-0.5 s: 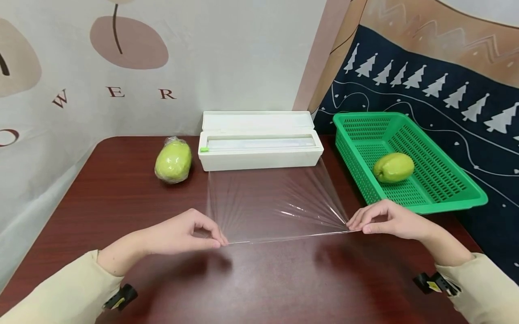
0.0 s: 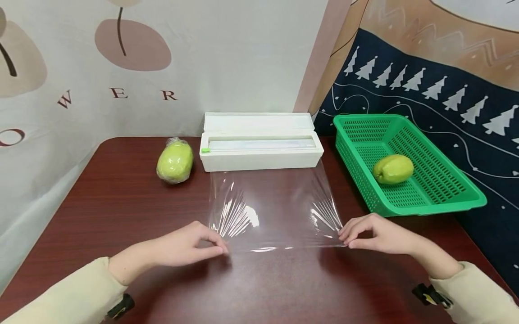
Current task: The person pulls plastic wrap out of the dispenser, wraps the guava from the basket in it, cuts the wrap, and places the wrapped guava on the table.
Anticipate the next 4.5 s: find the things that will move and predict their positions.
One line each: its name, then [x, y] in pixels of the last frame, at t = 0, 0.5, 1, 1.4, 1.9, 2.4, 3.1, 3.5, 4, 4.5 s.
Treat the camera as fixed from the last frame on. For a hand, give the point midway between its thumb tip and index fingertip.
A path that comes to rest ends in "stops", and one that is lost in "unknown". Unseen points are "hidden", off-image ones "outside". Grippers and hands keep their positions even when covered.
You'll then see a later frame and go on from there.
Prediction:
left hand: [218, 254] [220, 263] [219, 266] [219, 213] [215, 226] stops
right hand: [341, 248] [327, 254] [329, 257] [313, 219] [323, 235] [382, 168] [397, 164] [397, 172] [392, 171] [400, 161]

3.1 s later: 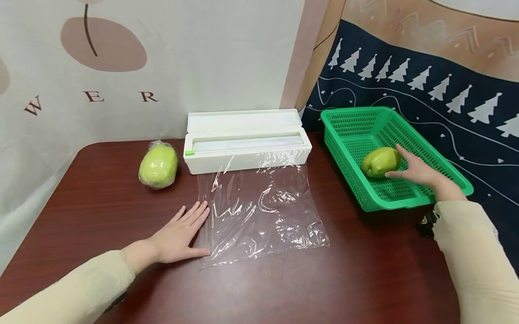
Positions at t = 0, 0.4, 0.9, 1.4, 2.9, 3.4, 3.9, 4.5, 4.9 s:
green guava: [381, 162] [382, 167] [380, 169] [390, 161] [288, 179] [260, 206] [259, 213] stops
right hand: [385, 158] [385, 165] [380, 165] [388, 155] [287, 173] [257, 203] [255, 210] [281, 210] [309, 243]

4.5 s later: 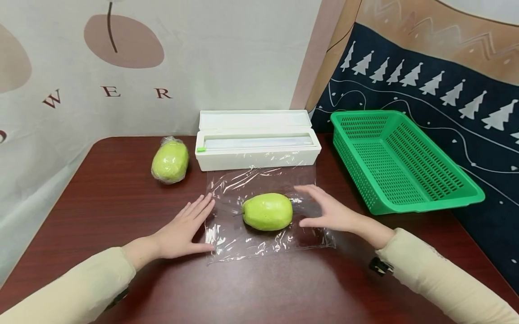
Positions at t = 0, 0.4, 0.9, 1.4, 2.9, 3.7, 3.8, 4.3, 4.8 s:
clear plastic wrap sheet: [268, 212] [268, 212] [268, 211] [268, 210] [266, 187] [264, 182] [264, 183] [263, 181] [256, 182]
green guava: [268, 212] [268, 212] [268, 212] [268, 212] [265, 191] [263, 183] stops
left hand: [208, 223] [211, 249] [206, 260] [205, 256] [209, 200] [207, 170] [207, 170] [210, 173] [219, 169]
right hand: [290, 209] [316, 243] [321, 247] [324, 244] [318, 189] [306, 167] [305, 167] unknown

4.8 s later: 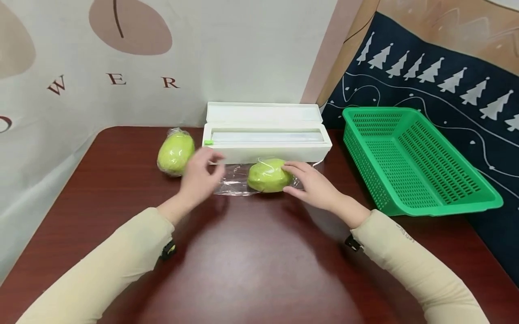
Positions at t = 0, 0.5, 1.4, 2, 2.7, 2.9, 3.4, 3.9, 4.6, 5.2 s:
clear plastic wrap sheet: [264, 178] [269, 176] [269, 171] stops
left hand: [227, 165] [260, 177] [256, 168] [253, 165] stops
right hand: [276, 177] [272, 177] [274, 169] [275, 168] [275, 167] [275, 166] [276, 165] [276, 165] [275, 167] [281, 166]

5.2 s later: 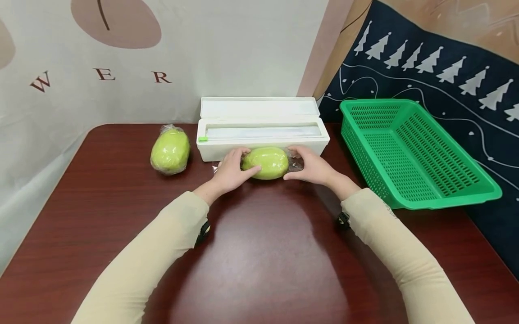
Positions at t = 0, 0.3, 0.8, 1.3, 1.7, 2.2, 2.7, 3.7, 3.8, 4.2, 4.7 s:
left hand: [248, 159] [247, 159] [245, 159] [215, 144] [205, 139] [199, 137] stops
right hand: [279, 162] [277, 162] [273, 165] [276, 151] [269, 154] [266, 158] [252, 140] [206, 135] [206, 135] [200, 137] [199, 139]

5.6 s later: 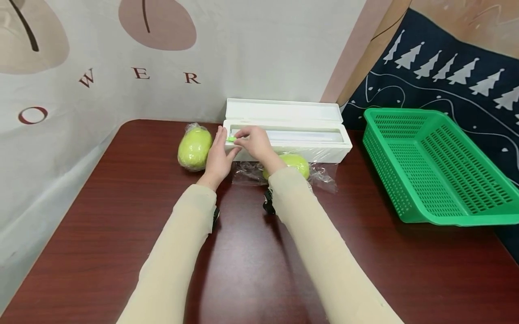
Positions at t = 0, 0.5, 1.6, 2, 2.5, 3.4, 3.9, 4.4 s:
small green slide cutter: [231, 139] [235, 139] [259, 140] [259, 140] [260, 140] [274, 140] [283, 140] [285, 141]
right hand: [227, 139] [230, 139] [252, 140] [253, 141] [255, 140] [268, 140] [278, 141] [281, 141]

